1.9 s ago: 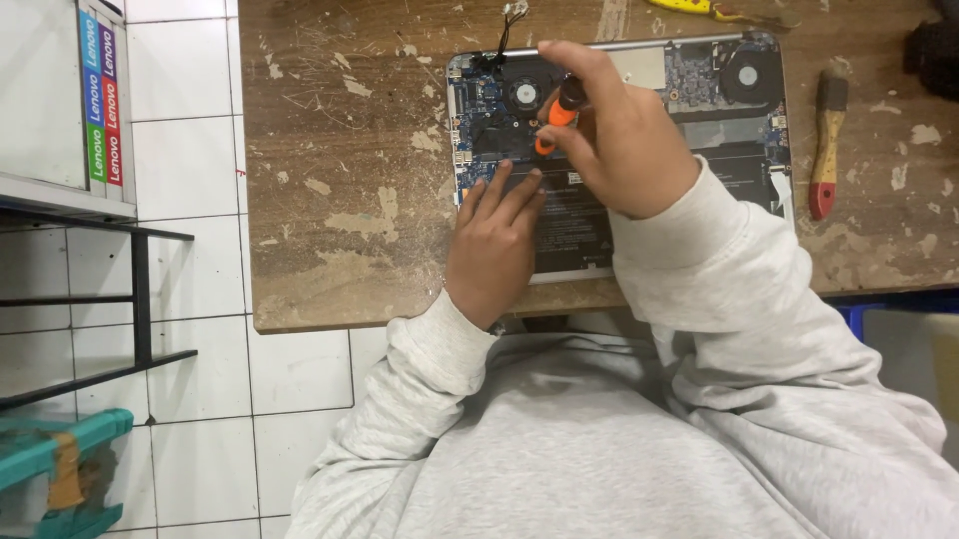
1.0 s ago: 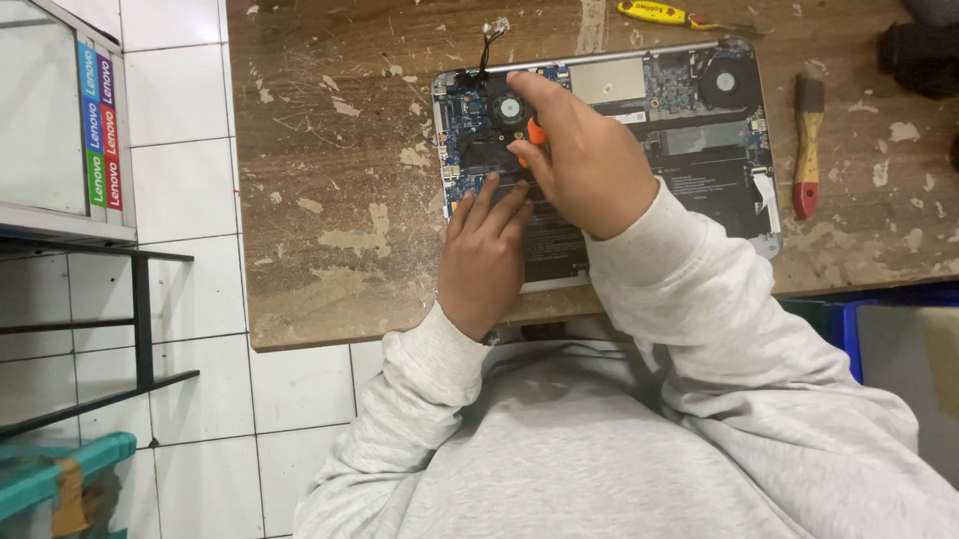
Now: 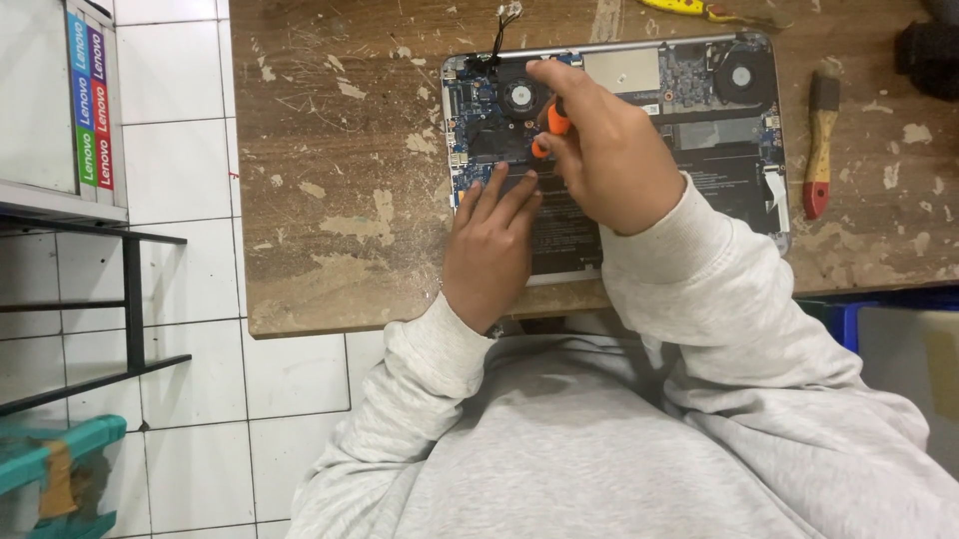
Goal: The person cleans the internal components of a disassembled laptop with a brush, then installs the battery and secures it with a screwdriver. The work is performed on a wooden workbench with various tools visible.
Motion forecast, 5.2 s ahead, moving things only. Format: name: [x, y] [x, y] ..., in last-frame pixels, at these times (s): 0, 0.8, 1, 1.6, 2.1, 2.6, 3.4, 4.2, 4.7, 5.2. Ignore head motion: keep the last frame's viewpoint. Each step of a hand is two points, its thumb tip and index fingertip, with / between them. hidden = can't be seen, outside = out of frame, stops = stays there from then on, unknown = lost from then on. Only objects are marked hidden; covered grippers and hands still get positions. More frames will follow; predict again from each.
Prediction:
orange and black screwdriver: [554, 121] [558, 74] [496, 74] [438, 90] [442, 78] [435, 49] [641, 203] [693, 237] [693, 243] [685, 253]
left hand: [518, 219]/[540, 196] [501, 218]/[520, 198] [503, 221]/[522, 202] [506, 217]/[520, 205] [507, 222]/[521, 203] [506, 227]/[521, 209] [534, 223]/[527, 210] [560, 246]/[573, 255] [560, 248]/[572, 261] [552, 241]/[567, 256]
right hand: [550, 132]/[536, 71] [571, 70]/[592, 12] [511, 81]/[517, 63] [452, 103]/[444, 80] [460, 94]/[449, 71] [448, 62]/[434, 36] [698, 197]/[692, 165] [760, 235]/[757, 195] [758, 242]/[756, 197] [750, 261]/[749, 209]

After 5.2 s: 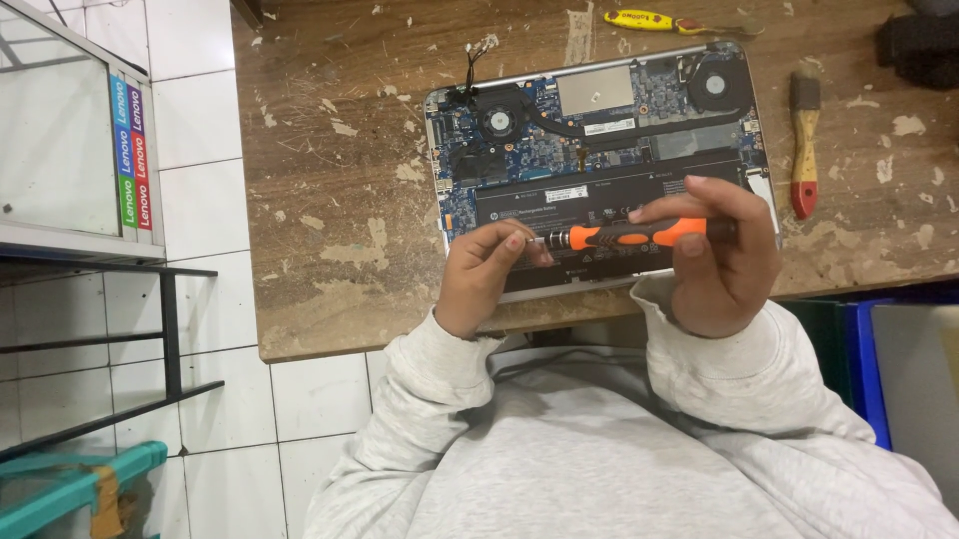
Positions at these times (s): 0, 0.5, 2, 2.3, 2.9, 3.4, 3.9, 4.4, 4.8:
orange and black screwdriver: [638, 235] [633, 252] [758, 149] [732, 146] [706, 143] [708, 125] [708, 121] [713, 116] [718, 120]
left hand: [522, 236]/[541, 250] [516, 234]/[537, 251] [606, 287]/[602, 239] [607, 288]/[606, 240] [609, 288]/[606, 242] [608, 288]/[607, 240] stops
right hand: [695, 237]/[696, 188] [695, 268]/[694, 211] [756, 141]/[811, 90] [724, 134]/[767, 91] [703, 142]/[728, 90] [691, 119]/[732, 53] [702, 120]/[723, 48] [707, 119]/[737, 34] [696, 114]/[743, 39]

